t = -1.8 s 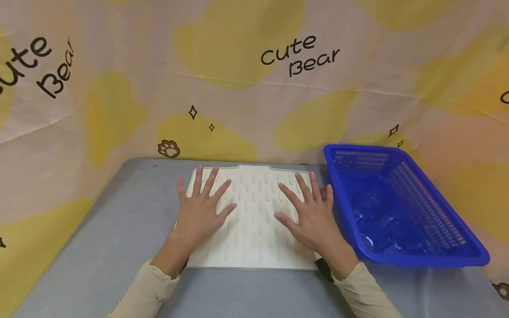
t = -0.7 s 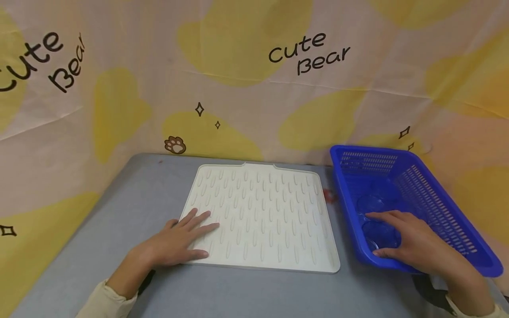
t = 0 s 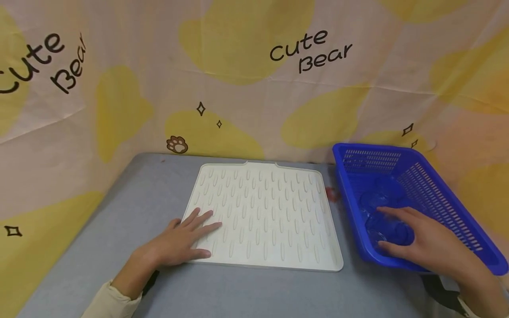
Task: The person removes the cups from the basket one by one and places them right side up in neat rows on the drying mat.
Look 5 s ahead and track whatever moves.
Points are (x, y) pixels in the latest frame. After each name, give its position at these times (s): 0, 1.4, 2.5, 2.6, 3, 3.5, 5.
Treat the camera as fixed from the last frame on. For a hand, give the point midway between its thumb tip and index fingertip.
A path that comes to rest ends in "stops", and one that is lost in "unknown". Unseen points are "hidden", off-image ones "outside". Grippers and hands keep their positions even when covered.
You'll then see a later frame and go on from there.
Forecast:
clear blue cup: (389, 231) (315, 193) (250, 181) (248, 179) (238, 181) (231, 183) (230, 185)
right hand: (375, 228) (308, 187) (245, 175) (244, 173) (234, 173) (226, 176) (240, 180)

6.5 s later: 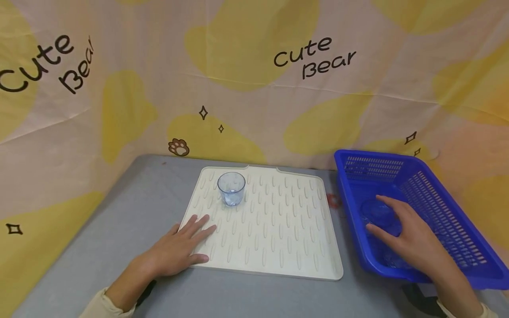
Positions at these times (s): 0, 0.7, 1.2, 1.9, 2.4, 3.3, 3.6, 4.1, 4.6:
clear blue cup: (375, 214) (375, 214) (378, 221) (388, 212) (378, 212) (304, 194) (287, 189) (267, 182) (264, 190)
right hand: (370, 211) (370, 220) (370, 224) (382, 203) (373, 203) (299, 190) (282, 184) (263, 177) (260, 186)

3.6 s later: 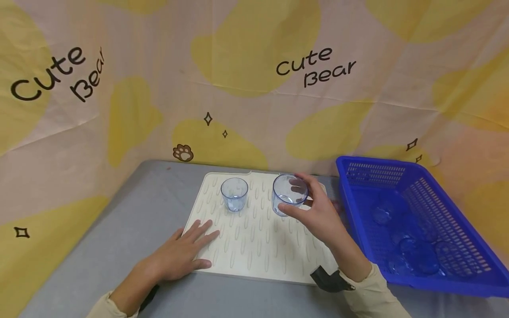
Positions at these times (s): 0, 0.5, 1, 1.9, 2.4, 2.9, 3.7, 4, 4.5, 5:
clear blue cup: (289, 194) (270, 187) (266, 195) stops
right hand: (284, 190) (266, 182) (262, 191) (261, 195) (261, 195) (268, 190) (330, 207) (358, 212) (364, 219) (350, 237)

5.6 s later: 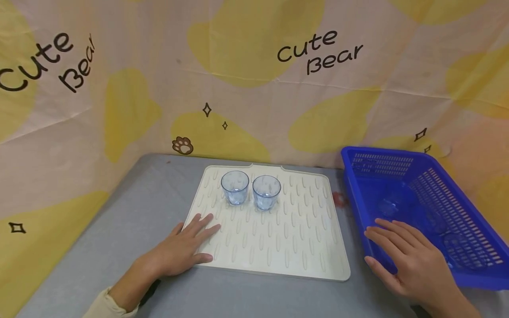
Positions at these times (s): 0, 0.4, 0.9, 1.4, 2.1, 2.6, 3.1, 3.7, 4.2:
clear blue cup: (427, 248) (427, 248) (427, 248) (427, 248) (419, 233) (411, 230) (408, 230) (403, 231) (412, 220)
right hand: (365, 246) (383, 245) (400, 213) (412, 226) (405, 223) (398, 221) (394, 225) (393, 230) (401, 213)

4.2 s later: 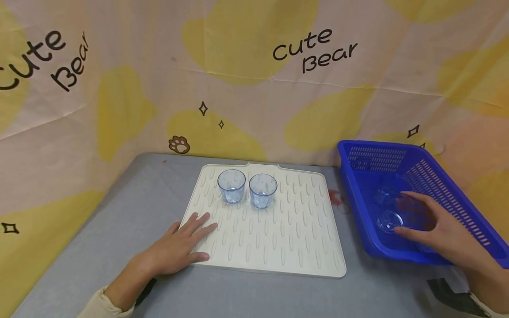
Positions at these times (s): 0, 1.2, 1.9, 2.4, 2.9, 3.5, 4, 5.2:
clear blue cup: (403, 216) (347, 196) (311, 189) (301, 191) (308, 193) (296, 193) stops
right hand: (396, 210) (344, 191) (306, 185) (298, 186) (304, 188) (293, 188) (292, 189) (365, 196)

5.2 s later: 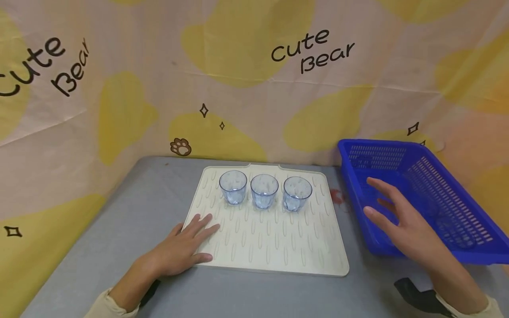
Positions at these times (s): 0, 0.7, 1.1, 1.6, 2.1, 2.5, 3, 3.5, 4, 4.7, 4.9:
clear blue cup: (449, 234) (449, 234) (449, 234) (439, 230) (411, 228) (399, 227) (401, 223) (398, 212) (398, 211) (402, 210) (401, 206)
right hand: (365, 194) (419, 200) (438, 214) (428, 222) (395, 221) (392, 221) (394, 216) (392, 204) (389, 203) (397, 202) (395, 200)

